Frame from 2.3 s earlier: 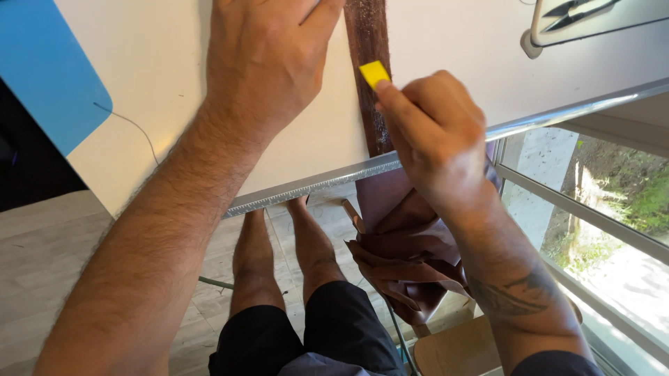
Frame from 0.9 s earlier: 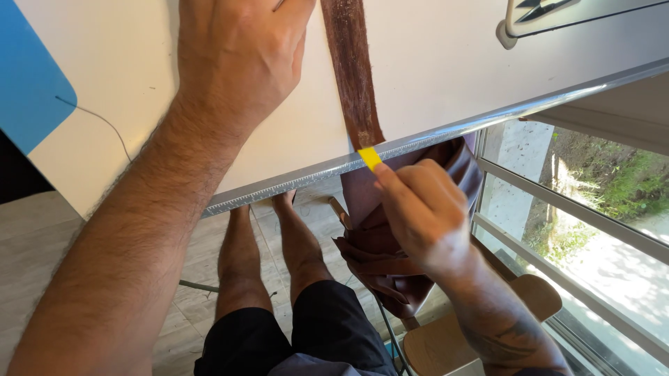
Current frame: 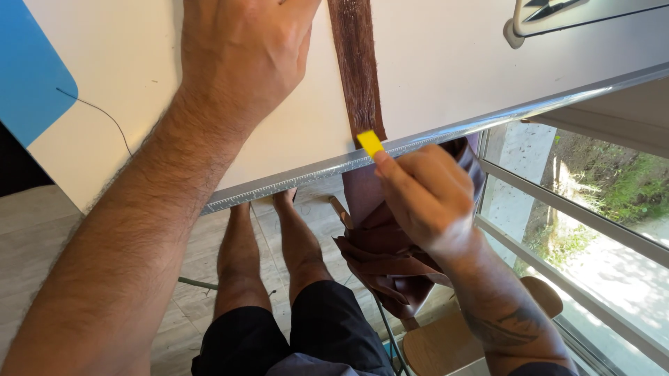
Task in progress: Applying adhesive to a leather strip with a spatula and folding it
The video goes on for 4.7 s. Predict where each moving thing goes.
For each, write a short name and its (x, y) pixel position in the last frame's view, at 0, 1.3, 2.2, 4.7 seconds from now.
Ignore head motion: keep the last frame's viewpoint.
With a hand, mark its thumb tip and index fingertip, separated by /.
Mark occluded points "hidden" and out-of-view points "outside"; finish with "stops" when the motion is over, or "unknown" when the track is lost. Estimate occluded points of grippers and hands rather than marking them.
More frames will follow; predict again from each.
yellow plastic spatula: (374, 149) (389, 116) (378, 146) (403, 102)
brown leather strip: (353, 37) (351, 41) (347, 36) outside
left hand: (230, 55)/(234, 58) (240, 56)/(244, 59) outside/(282, 19) outside
right hand: (381, 165)/(380, 162) (391, 132)/(392, 123) (381, 156)/(382, 153) (397, 104)/(410, 87)

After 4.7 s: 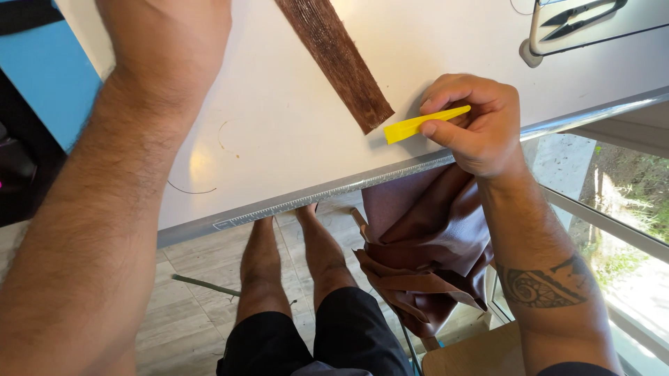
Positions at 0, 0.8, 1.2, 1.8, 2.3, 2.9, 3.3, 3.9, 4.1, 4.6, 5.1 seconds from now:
yellow plastic spatula: (424, 123) (411, 107) (407, 102) (425, 107) (394, 109) (395, 110) (406, 81) (419, 79) (424, 75) (414, 96) (427, 120)
brown leather strip: (319, 29) (294, 33) (300, 37) (302, 37) (301, 42) (306, 46) (293, 40) (299, 46) (297, 40) (291, 39) (281, 30)
left hand: (229, 5)/outside (352, 161)/(350, 188) (363, 164)/(358, 183) (352, 163)/(341, 195) (333, 155)/(337, 180) (331, 150)/(338, 179) (339, 144)/(343, 180) (346, 145)/(347, 171) stops
right hand: (418, 126)/(431, 108) (402, 107)/(407, 100) (400, 94)/(407, 98) (417, 102)/(423, 96) (384, 109)/(393, 104) (386, 105)/(393, 106) (388, 81)/(399, 81) (402, 75)/(408, 69) (408, 75)/(411, 71) (404, 90)/(409, 90) (420, 121)/(429, 119)

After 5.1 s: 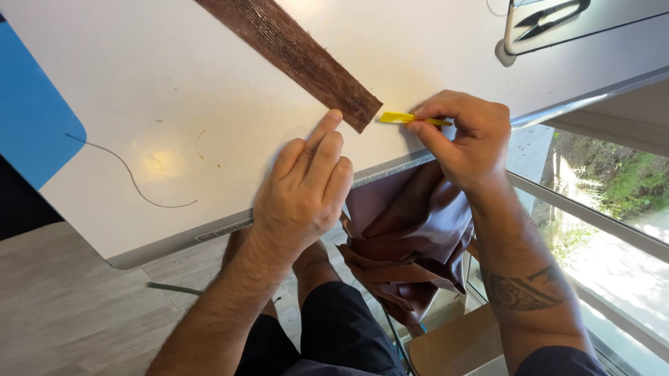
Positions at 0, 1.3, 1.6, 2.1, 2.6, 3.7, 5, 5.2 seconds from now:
yellow plastic spatula: (414, 119) (413, 77) (358, 44) (375, 20) (384, 23) (385, 39) (468, 60) (451, 118)
brown leather strip: (268, 29) (273, 32) (274, 33) (293, 19) (298, 8) (324, 8) outside outside
left hand: (338, 147)/(339, 179) (338, 146)/(339, 176) (338, 148)/(341, 174) (336, 152)/(341, 171) (337, 152)/(341, 173) (341, 149)/(344, 170) (329, 137)/(332, 177) (320, 153)/(326, 171)
right hand: (407, 119)/(416, 118) (404, 76)/(409, 70) (359, 39)/(356, 33) (381, 16)/(373, 16) (384, 16)/(384, 24) (394, 32)/(383, 34) (465, 61)/(468, 53) (445, 128)/(457, 114)

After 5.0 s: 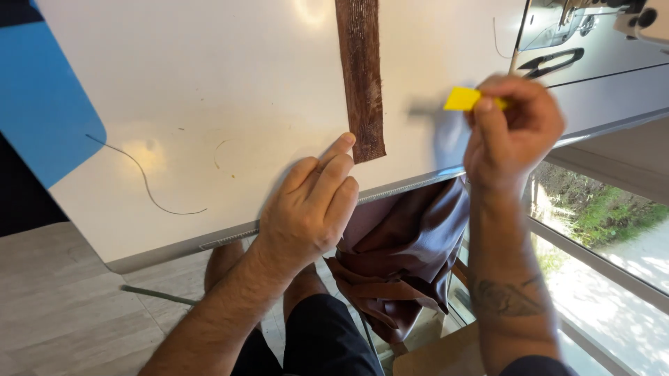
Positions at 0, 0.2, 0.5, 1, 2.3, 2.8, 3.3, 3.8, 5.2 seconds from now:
yellow plastic spatula: (476, 101) (457, 153) (429, 220) (409, 261) outside outside hidden hidden hidden
brown leather strip: (359, 35) (371, 39) (371, 39) (371, 39) (371, 39) (371, 39) (371, 39) (371, 39) (375, 50)
left hand: (347, 163)/(344, 201) (335, 176)/(339, 194) (317, 188)/(329, 200) (332, 295)/(333, 288) outside outside (331, 117)/(376, 14) (364, 189)/(347, 165) (345, 175)/(339, 181)
right hand: (472, 102)/(476, 95) (450, 161)/(462, 149) (422, 211)/(429, 225) (407, 254)/(407, 258) (338, 258)/(330, 259) (352, 259)/(345, 259) (361, 194)/(421, 160) (369, 186)/(421, 158) (362, 181)/(383, 171)

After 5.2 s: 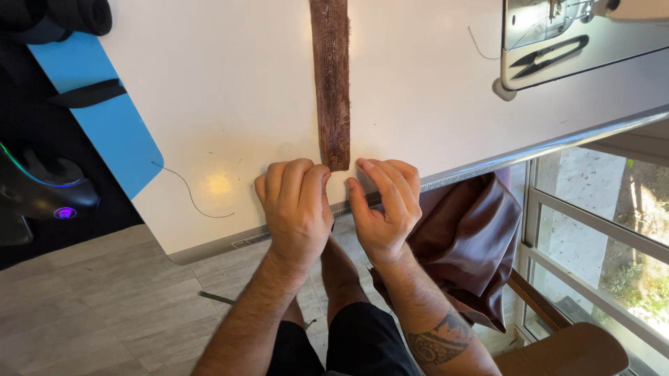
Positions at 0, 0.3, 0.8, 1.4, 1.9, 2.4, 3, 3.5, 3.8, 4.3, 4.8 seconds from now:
brown leather strip: (331, 57) (330, 58) (331, 61) (331, 81) (332, 90) (331, 97) stops
left hand: (327, 167)/(326, 174) (322, 167)/(323, 170) (323, 166)/(325, 169) (325, 162)/(325, 165) (318, 160)/(327, 163) (321, 159)/(324, 167) (314, 161)/(322, 173) stops
right hand: (347, 172)/(363, 161) (339, 173)/(347, 166) (338, 168)/(340, 158) (338, 171)/(336, 164) (338, 175)/(340, 167) (337, 181)/(339, 169) (336, 183)/(338, 168) (336, 183)/(337, 167) (336, 182)/(336, 166) stops

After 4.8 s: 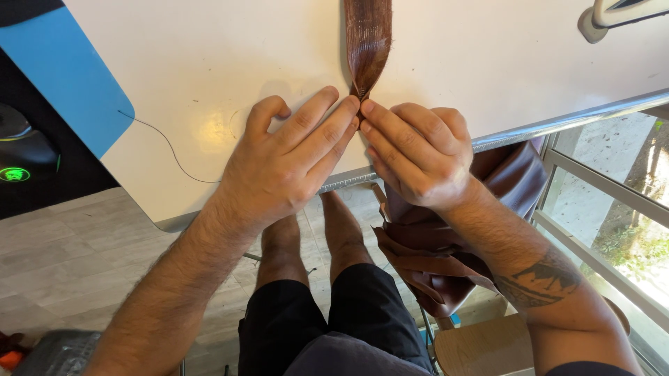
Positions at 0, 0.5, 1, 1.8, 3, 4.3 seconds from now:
left hand: (337, 122)/(352, 121) (341, 125)/(348, 122) (352, 140)/(351, 119) (367, 160)/(351, 107) (371, 165)/(351, 105) (362, 179)/(351, 89)
right hand: (368, 139)/(363, 123) (370, 140)/(362, 118) (370, 135)/(365, 116) (371, 139)/(367, 112) (372, 139)/(366, 109) (377, 137)/(369, 95)

